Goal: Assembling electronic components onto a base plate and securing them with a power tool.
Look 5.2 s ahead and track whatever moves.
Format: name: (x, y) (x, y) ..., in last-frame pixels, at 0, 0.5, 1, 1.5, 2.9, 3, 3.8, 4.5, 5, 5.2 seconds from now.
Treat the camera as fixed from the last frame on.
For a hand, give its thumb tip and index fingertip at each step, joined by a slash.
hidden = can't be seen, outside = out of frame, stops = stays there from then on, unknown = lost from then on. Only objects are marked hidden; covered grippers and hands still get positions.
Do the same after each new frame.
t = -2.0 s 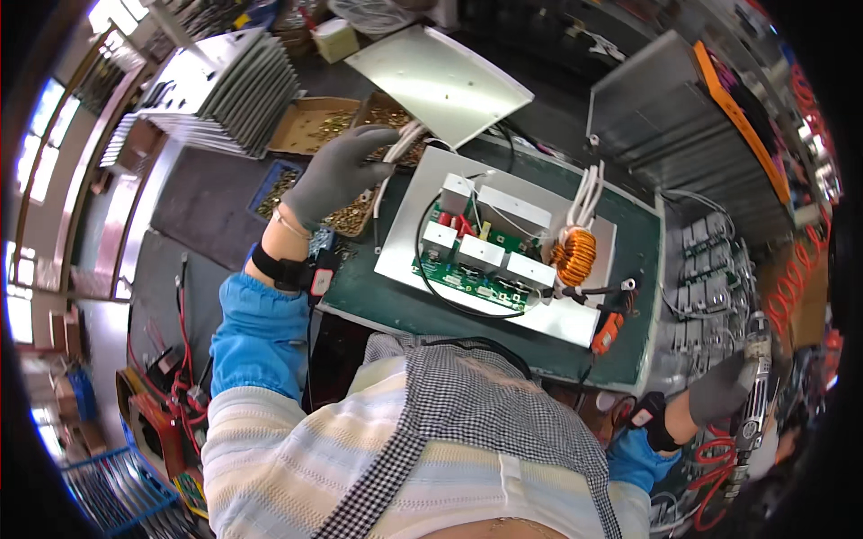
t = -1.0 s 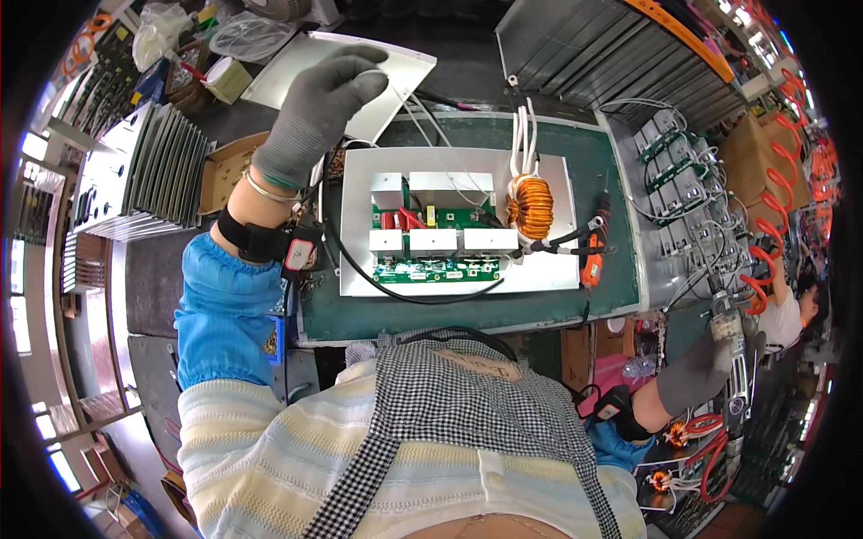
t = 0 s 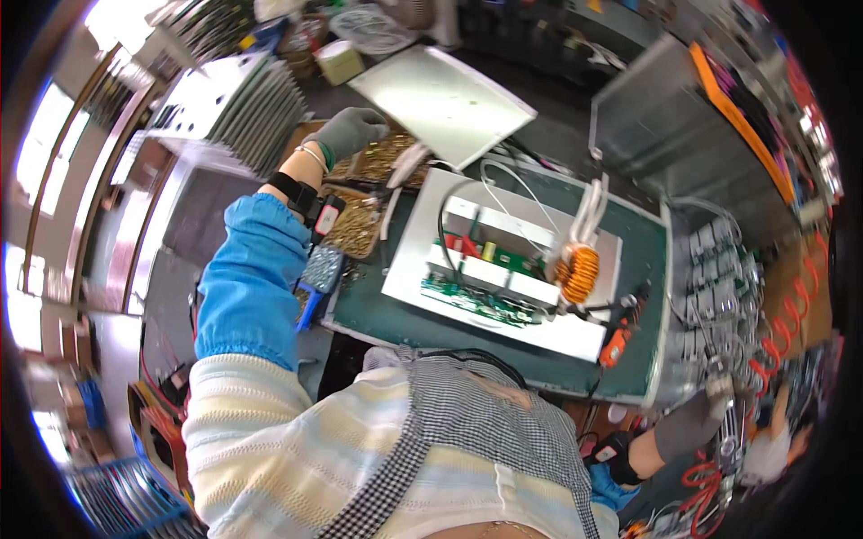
pneumatic screwdriver: (725, 411) (749, 363) (715, 478) (714, 457) (729, 380) (725, 372) (733, 322) (699, 264) (694, 261) (674, 269)
red coiled air hose: (793, 307) (793, 307) (793, 307) (793, 307) (782, 293) (782, 301) (768, 371) (755, 334) (756, 295) (741, 304)
brass screw: hidden hidden hidden hidden hidden hidden (583, 276) (570, 259) (572, 271) (570, 270)
left hand: (383, 129)/(379, 127) (314, 169)/(305, 155) (353, 166)/(361, 155) (343, 151)/(344, 150) (353, 160)/(373, 156) (368, 168)/(389, 162) (580, 274)/(577, 264) (556, 245)/(549, 249) (522, 351)/(525, 335) (530, 353)/(526, 330)
right hand: (723, 408)/(735, 380) (766, 375)/(770, 344) (718, 502)/(741, 459) (722, 475)/(737, 438) (744, 411)/(776, 362) (746, 410)/(778, 363) (745, 317)/(759, 281) (713, 247)/(710, 226) (690, 254)/(698, 220) (661, 268)/(672, 228)

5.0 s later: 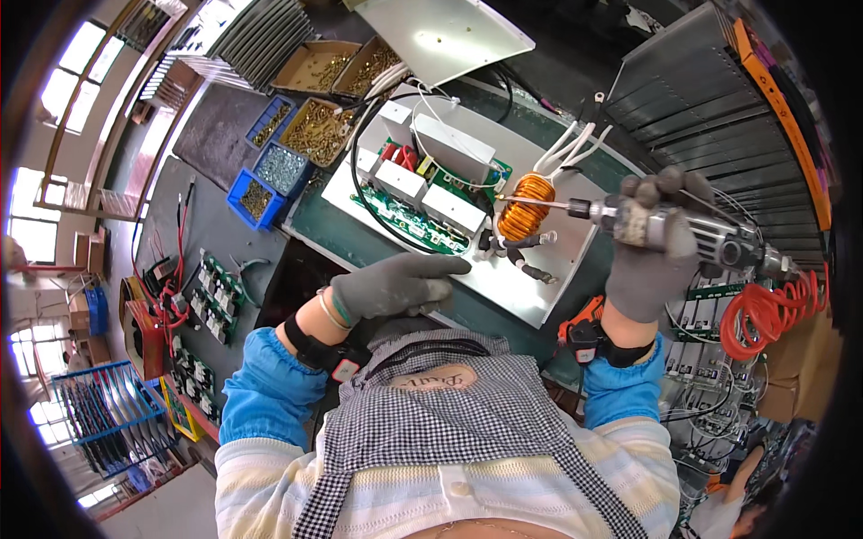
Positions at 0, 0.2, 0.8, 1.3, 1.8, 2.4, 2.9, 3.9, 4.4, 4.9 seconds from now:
pneumatic screwdriver: (681, 233) (644, 230) (613, 181) (578, 125) (546, 95) (465, 72) (485, 78) (687, 202) (649, 227) (665, 185)
red coiled air hose: (762, 314) (736, 317) (748, 266) (750, 212) (735, 164) (693, 93) (708, 130) (779, 306) (771, 312) (757, 309)
brass screw: (500, 198) (490, 192) (470, 184) hidden hidden hidden hidden hidden hidden hidden
brass screw: hidden hidden hidden hidden hidden hidden hidden hidden (428, 231) (453, 177)
left hand: (445, 289)/(461, 274) (463, 297)/(472, 272) (491, 292)/(480, 296) (495, 286)/(481, 298) (497, 283)/(488, 300) (492, 287)/(491, 301) (491, 292)/(491, 298) (384, 267)/(407, 260) (404, 220)/(439, 236) (450, 179)/(450, 165)
right hand: (676, 221)/(697, 178) (624, 223)/(649, 172) (551, 172)/(571, 120) (506, 139)/(507, 91) (481, 150)/(473, 97) (434, 135)/(422, 112) (442, 141)/(433, 118) (746, 216)/(750, 142) (679, 214)/(693, 141) (700, 163)/(690, 138)

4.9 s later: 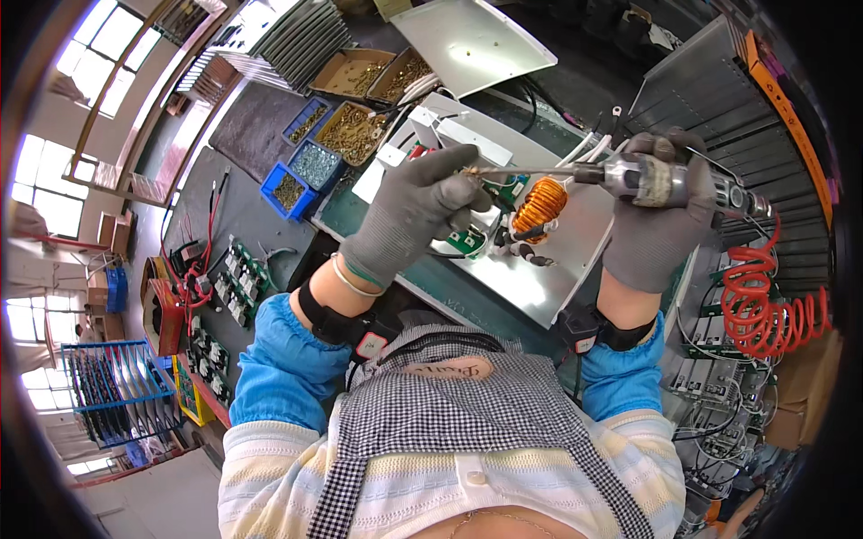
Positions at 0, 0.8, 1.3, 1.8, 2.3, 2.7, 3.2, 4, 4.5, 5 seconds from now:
pneumatic screwdriver: (667, 185) (727, 237) (659, 209) (620, 200) (630, 205) (624, 196) (604, 185) (602, 190) (578, 196) (514, 81)
red coiled air hose: (762, 310) (778, 349) (763, 277) (744, 293) (743, 299) (743, 267) (743, 262) (737, 259) (726, 254) (713, 149)
thin white wire: (438, 132) (537, 144) (468, 148) stops
brass screw: (471, 171) (604, 164) (489, 184) (465, 171) (470, 178) (469, 180) (472, 175) (475, 173) (472, 169) hidden
left hand: (468, 173)/(470, 164) (532, 122)/(525, 126) (396, 95)/(416, 102) (406, 278)/(420, 284) (489, 255)/(494, 278) (497, 245)/(504, 258) (496, 244)/(506, 258) (493, 248)/(499, 261) (497, 251)/(496, 266) (501, 243)/(501, 254)
right hand: (700, 162)/(692, 140) (768, 247)/(760, 219) (662, 207)/(677, 158) (597, 201)/(627, 149) (605, 200)/(631, 148) (592, 199)/(617, 144) (552, 197)/(572, 143) (555, 204)/(577, 150) (519, 211)/(533, 149) (464, 117)/(464, 91)

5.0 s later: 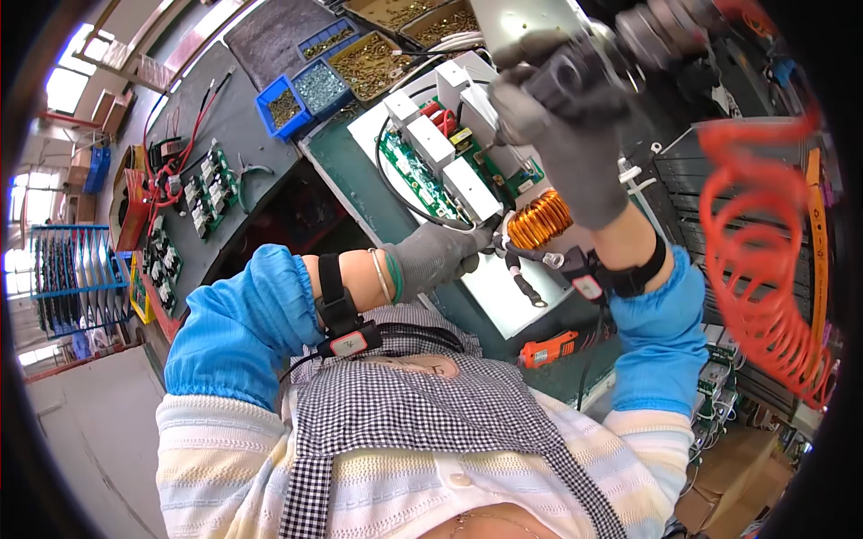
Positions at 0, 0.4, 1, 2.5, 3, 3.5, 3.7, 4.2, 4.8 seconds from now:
pneumatic screwdriver: (577, 78) (542, 54) (616, 60) (642, 183) (626, 149) (660, 179) (628, 187) (634, 176) (601, 129)
red coiled air hose: (755, 263) (756, 235) (807, 296) (771, 311) (768, 269) (775, 306) (746, 321) (749, 296) (757, 281)
left hand: (487, 235)/(483, 245) (488, 234)/(484, 254) (484, 234)/(484, 247) (469, 271)/(478, 237) (473, 261)/(489, 231) (459, 269)/(459, 263) (457, 272)/(458, 267) (468, 271)/(466, 268) (471, 274)/(466, 265)
right hand: (502, 94)/(513, 65) (475, 83)/(481, 51) (516, 94)/(524, 34) (591, 177)/(611, 120) (561, 157)/(576, 100) (603, 162)/(632, 112) (565, 173)/(590, 125) (600, 153)/(618, 119) (535, 123)/(554, 70)

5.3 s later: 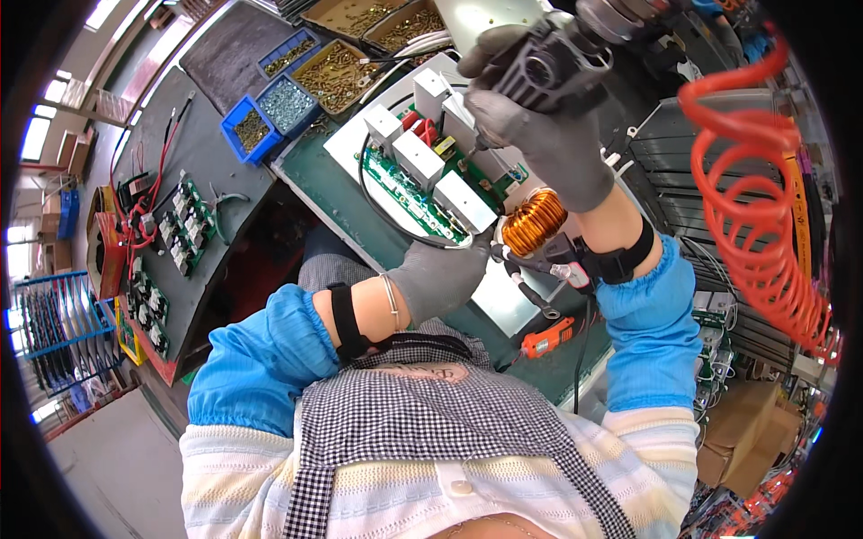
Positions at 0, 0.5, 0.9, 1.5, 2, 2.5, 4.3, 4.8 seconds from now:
pneumatic screwdriver: (542, 74) (521, 56) (593, 62) (748, 365) (721, 395) (668, 315) (696, 284) (716, 356)
red coiled air hose: (755, 209) (738, 196) (770, 220) (740, 466) (712, 477) (718, 445) (714, 425) (700, 471)
long black cable: (363, 182) (363, 182) (368, 189) (541, 78) (607, 243) stops
black-sleeved coil lead: (533, 295) (533, 295) (533, 295) (533, 295) (533, 295) (533, 295) (533, 295) (512, 296)
brass screw: hidden hidden hidden hidden hidden (454, 193) (529, 160) (602, 201)
left hand: (464, 275)/(459, 264) (459, 279)/(459, 261) (457, 275)/(461, 247) (532, 149)/(527, 157) (517, 137)/(535, 143) (419, 177)/(446, 177) (463, 247)/(475, 224) (523, 297)/(509, 325)
right hand: (480, 98)/(482, 61) (456, 89)/(455, 57) (515, 88)/(511, 25) (769, 415)/(801, 382) (726, 454)/(771, 384) (705, 317)/(738, 277) (731, 285)/(727, 269) (752, 387)/(755, 362)

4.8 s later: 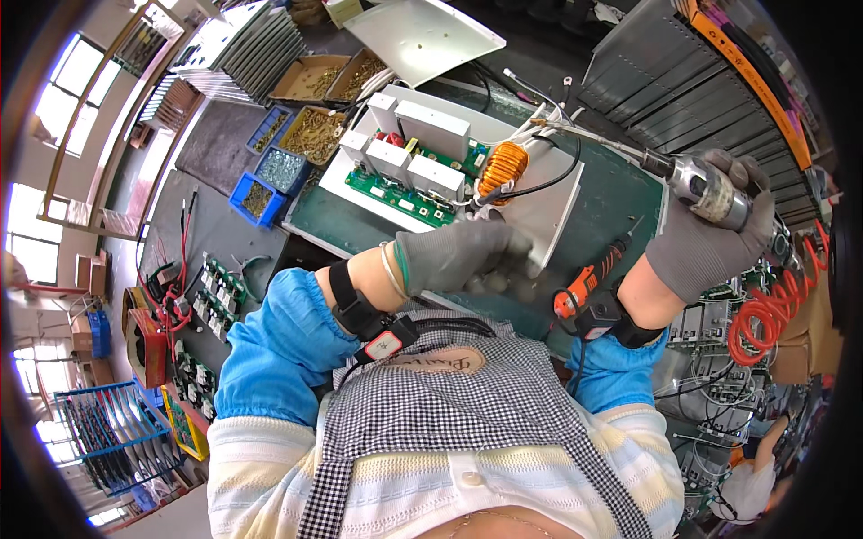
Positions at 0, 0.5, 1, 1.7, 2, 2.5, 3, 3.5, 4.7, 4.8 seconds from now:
pneumatic screwdriver: (715, 195) (696, 180) (653, 151) (605, 147) (585, 151) (554, 164) (488, 125) (474, 120) (544, 164) (546, 161)
red coiled air hose: (771, 317) (767, 297) (760, 256) (739, 219) (729, 190) (708, 192) (685, 128) (674, 121) (720, 203) (720, 195)
black-sleeved coil lead: (502, 229) (445, 249) (432, 225) (458, 240) (468, 250) (469, 248) (473, 248) (474, 247) (451, 231) (451, 231)
brass screw: (538, 121) (522, 134) (476, 145) (437, 173) (421, 196) (419, 208) (407, 210) (411, 210) hidden hidden
left hand: (522, 239)/(524, 276) (430, 261)/(438, 264) (406, 215)/(431, 218) (452, 227)/(465, 241) (468, 237)/(466, 256) (468, 233)/(466, 255) (471, 230)/(474, 248) (472, 230)/(474, 248) (429, 241)/(424, 235) (427, 239)/(422, 229)
right hand: (767, 201)/(752, 175) (755, 179)/(737, 152) (712, 128)/(691, 110) (654, 116)/(647, 84) (623, 118)/(614, 74) (510, 159)/(527, 112) (430, 150)/(438, 109) (415, 158)/(420, 108) (542, 133)/(547, 88) (535, 132)/(544, 89)

